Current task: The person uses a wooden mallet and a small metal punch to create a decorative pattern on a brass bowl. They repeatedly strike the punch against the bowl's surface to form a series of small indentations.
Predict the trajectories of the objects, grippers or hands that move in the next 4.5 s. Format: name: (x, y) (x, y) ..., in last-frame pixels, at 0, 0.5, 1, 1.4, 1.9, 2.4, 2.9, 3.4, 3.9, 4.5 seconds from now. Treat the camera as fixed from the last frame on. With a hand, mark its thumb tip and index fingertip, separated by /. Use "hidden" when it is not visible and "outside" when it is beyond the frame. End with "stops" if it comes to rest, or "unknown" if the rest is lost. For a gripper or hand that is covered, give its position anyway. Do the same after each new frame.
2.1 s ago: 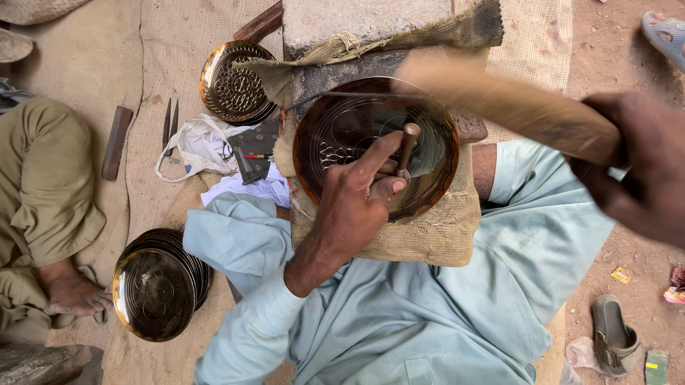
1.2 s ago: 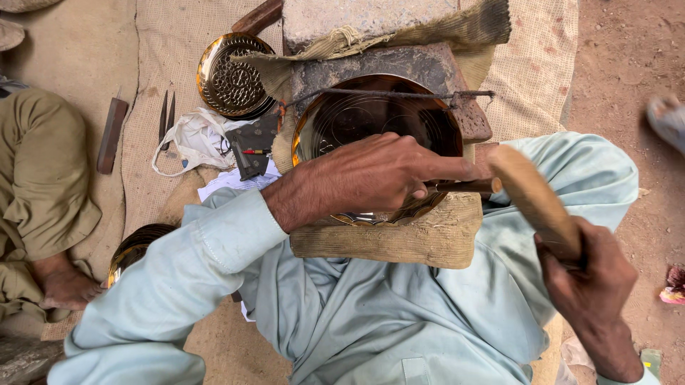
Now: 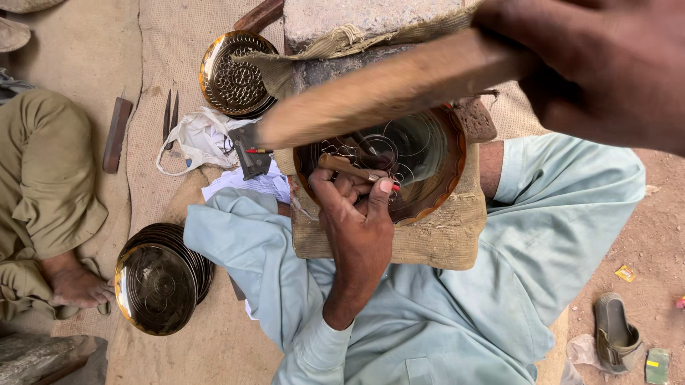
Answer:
wooden mallet stick: (401, 88) (410, 85) (529, 130) (545, 203) (551, 193) (543, 59) (366, 95) (377, 105) (485, 93) (583, 167)
small wooden-handled metal punch: (355, 171) (380, 152) (431, 156) (454, 184) (466, 186) (412, 139) (354, 156) (373, 152) (413, 144) (469, 156)
left hand: (391, 175)/(348, 160) (399, 173)/(374, 138) (421, 176)/(447, 128) (433, 198)/(479, 159) (425, 178)/(505, 168) (403, 166)/(410, 115) (389, 162)/(354, 150) (400, 164)/(365, 139) (418, 169)/(409, 115) (439, 178)/(491, 132)
right hand: (518, 73)/(477, 21) (557, 69)/(501, 31) (588, 180)/(601, 147) (559, 221)/(589, 203) (559, 197)/(580, 186) (569, 132)/(580, 80) (466, 95)/(447, 39) (477, 94)/(449, 44) (581, 108)/(573, 68) (575, 206)/(608, 196)

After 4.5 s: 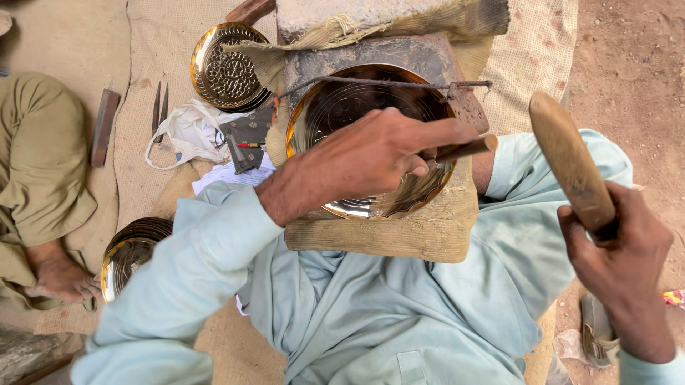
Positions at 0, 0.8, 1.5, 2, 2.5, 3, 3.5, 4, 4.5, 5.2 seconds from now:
wooden mallet stick: (573, 166) (539, 116) (409, 79) (307, 107) (351, 58) (539, 80) (620, 212) (516, 99) (327, 55) (333, 92)
small wooden-handled metal punch: (460, 151) (411, 143) (374, 137) (355, 149) (371, 133) (408, 100) (473, 176) (436, 128) (361, 136) (343, 140)
left hand: (430, 173)/(483, 127) (391, 147)/(427, 97) (390, 150)/(366, 121) (386, 153)/(351, 142) (395, 152)/(374, 124) (401, 132)/(416, 71) (414, 147)/(511, 166) (392, 141)/(449, 97) (389, 150)/(364, 128) (374, 148)/(340, 124)
right hand: (564, 204)/(597, 195) (592, 120)/(611, 116) (522, 73)/(490, 39) (443, 81)/(403, 39) (511, 66)/(476, 27) (555, 141)/(590, 105) (531, 191)/(563, 191) (545, 149)/(579, 118) (462, 74)/(442, 18) (450, 88)/(426, 46)

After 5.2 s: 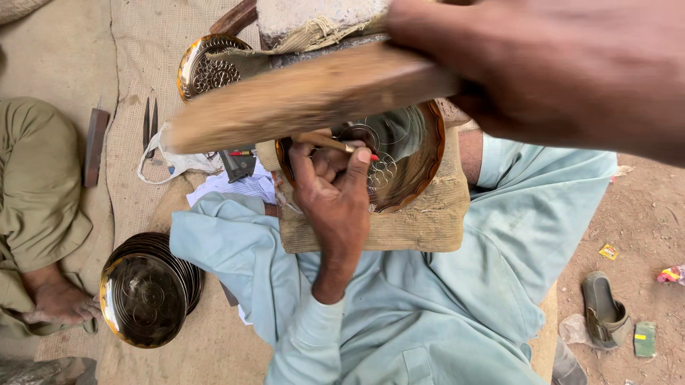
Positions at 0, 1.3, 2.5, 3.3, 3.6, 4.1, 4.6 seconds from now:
wooden mallet stick: (316, 98) (524, 199) (550, 44) (392, 76) (501, 49) (519, 125) (524, 190)
small wooden-handled metal punch: (332, 144) (454, 168) (382, 112) (352, 135) (376, 113) (419, 129) (454, 175)
left hand: (363, 151)/(328, 129) (405, 153)/(481, 151) (380, 141)/(379, 95) (375, 146)/(348, 122) (381, 141)/(373, 94) (391, 143)/(428, 99) (398, 161)/(459, 156)
right hand: (430, 87)/(403, 48) (508, 234)/(550, 214) (552, 91)/(523, 46) (513, 63)/(462, 32) (581, 91)/(553, 57) (557, 165)/(577, 149) (529, 187)/(547, 172)

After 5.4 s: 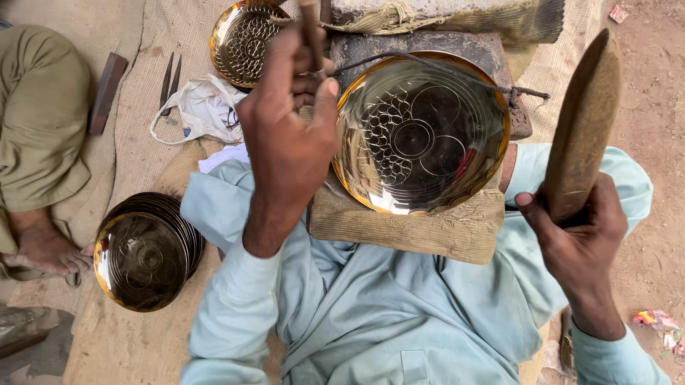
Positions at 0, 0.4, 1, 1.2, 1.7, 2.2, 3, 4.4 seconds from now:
wooden mallet stick: (581, 128) (529, 95) (353, 50) (442, 59) (539, 173) (609, 240) (434, 66) (594, 266)
small wooden-handled metal punch: (314, 37) (370, 146) (366, 141) (385, 132) (455, 162) (467, 188) (372, 147) (478, 196)
left hand: (329, 83)/(310, 38) (395, 171)/(368, 134) (396, 162)/(360, 127) (401, 162)/(380, 115) (419, 171)/(474, 136) (424, 184)/(493, 170) (405, 160)/(365, 139) (438, 180)/(505, 183)
right hand: (524, 197)/(559, 196) (544, 157)/(576, 114) (518, 92)/(503, 55) (551, 112)/(555, 76) (554, 211)/(583, 194) (538, 239)/(570, 229) (548, 131)/(536, 90) (523, 264)/(568, 254)

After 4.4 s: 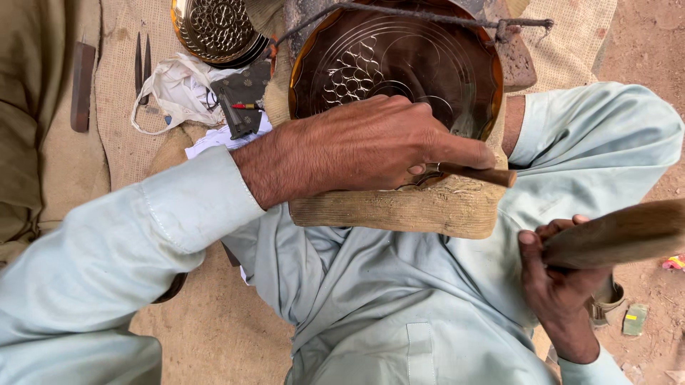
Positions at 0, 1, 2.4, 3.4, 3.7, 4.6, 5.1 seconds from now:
wooden mallet stick: (615, 235) (605, 130) (646, 94) (643, 182) (656, 109) (604, 41) (573, 2)
small wooden-handled metal punch: (473, 173) (458, 118) (464, 108) (482, 135) (467, 109) (352, 102) (398, 67)
left hand: (426, 159)/(503, 156) (409, 139)/(469, 94) (428, 134)/(469, 84) (423, 130)/(515, 105) (419, 124)/(484, 80) (385, 111)/(345, 85) (403, 108)/(393, 50)
right hand: (533, 238)/(586, 223) (576, 174)/(615, 138) (592, 162)/(631, 129) (566, 176)/(616, 152) (581, 154)/(618, 124) unknown

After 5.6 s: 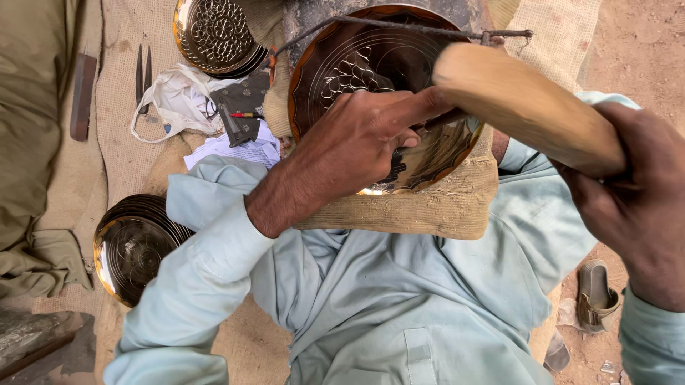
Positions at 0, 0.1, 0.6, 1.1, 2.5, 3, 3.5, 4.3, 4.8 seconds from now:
wooden mallet stick: (532, 109) (641, 139) (618, 174) (509, 52) (620, 110) (445, 55) (346, 32) (407, 57) (397, 58)
small wooden-handled metal punch: (444, 120) (455, 118) (471, 127) (427, 93) (454, 133) (362, 119) (337, 131) (360, 131) (351, 138)
left hand: (415, 131)/(463, 84) (416, 137)/(467, 91) (420, 136)/(498, 102) (391, 117)/(418, 64) (398, 153)/(452, 116) (377, 147)/(355, 101) (373, 147)/(322, 112) (379, 151)/(338, 103) (383, 145)/(339, 126)
right hand: (554, 149)/(599, 121) (550, 159)/(594, 129) (556, 170)/(599, 155) (570, 101)/(593, 61) (563, 157)/(596, 143) (595, 61)/(555, 13) (495, 20)/outside (531, 34)/(478, 7) (535, 14)/outside

